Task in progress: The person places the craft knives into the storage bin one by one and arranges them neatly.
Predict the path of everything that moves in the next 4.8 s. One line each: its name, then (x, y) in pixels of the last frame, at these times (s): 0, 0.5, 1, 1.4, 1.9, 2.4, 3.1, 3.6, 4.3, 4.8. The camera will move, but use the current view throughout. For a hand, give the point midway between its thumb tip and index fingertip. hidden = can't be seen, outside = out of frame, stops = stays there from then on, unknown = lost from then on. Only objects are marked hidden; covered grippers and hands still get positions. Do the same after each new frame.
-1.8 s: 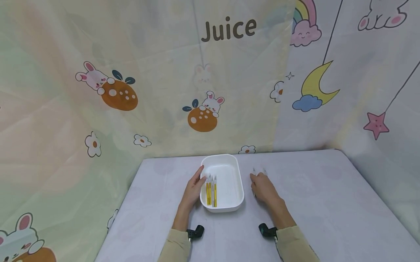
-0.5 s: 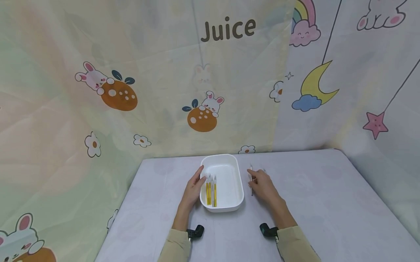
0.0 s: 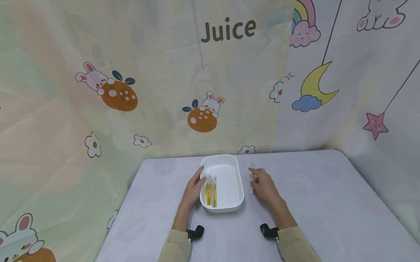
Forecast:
silver craft knife: (253, 178) (253, 175) (253, 170) (252, 168) (248, 168) (241, 169) (232, 170) (226, 171) (221, 171) (221, 174)
right hand: (252, 176) (252, 173) (253, 169) (252, 167) (248, 166) (241, 167) (231, 170) (224, 171) (219, 171) (219, 173)

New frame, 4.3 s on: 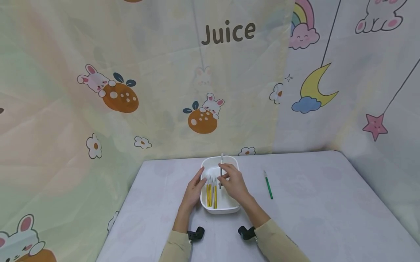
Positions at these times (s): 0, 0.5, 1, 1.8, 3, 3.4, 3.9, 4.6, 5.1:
silver craft knife: (221, 172) (221, 175) (221, 176) (221, 177) (220, 186) (219, 189) (220, 192) stops
right hand: (220, 172) (219, 175) (219, 176) (219, 177) (218, 187) (217, 190) stops

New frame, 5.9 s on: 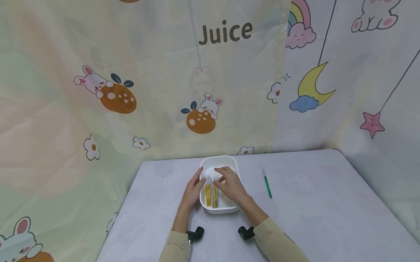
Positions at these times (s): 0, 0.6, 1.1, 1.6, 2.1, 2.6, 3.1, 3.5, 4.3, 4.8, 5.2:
right hand: (215, 177) (221, 168) (228, 165) (239, 164) (250, 165) (254, 164) (258, 164) (263, 166) (263, 172) (263, 179) (261, 182)

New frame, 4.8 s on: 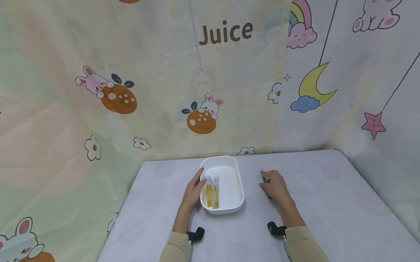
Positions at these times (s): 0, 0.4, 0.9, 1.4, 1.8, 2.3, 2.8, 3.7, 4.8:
green craft knife: (266, 184) (265, 184) (265, 185) (265, 184) (264, 183) (264, 181) (262, 179) (257, 173) (245, 173)
right hand: (263, 179) (262, 182) (263, 183) (263, 182) (263, 181) (263, 177) (262, 175) (256, 171) (244, 171)

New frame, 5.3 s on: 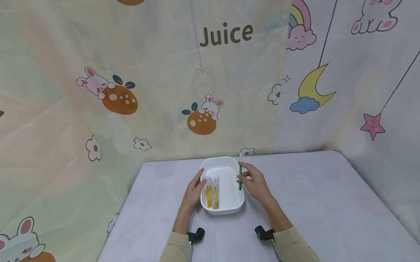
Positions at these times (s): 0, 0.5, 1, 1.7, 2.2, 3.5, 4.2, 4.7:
green craft knife: (240, 172) (236, 173) (228, 174) (222, 177) (221, 182) (222, 191) stops
right hand: (239, 171) (235, 171) (227, 173) (221, 175) (219, 181) (219, 191) stops

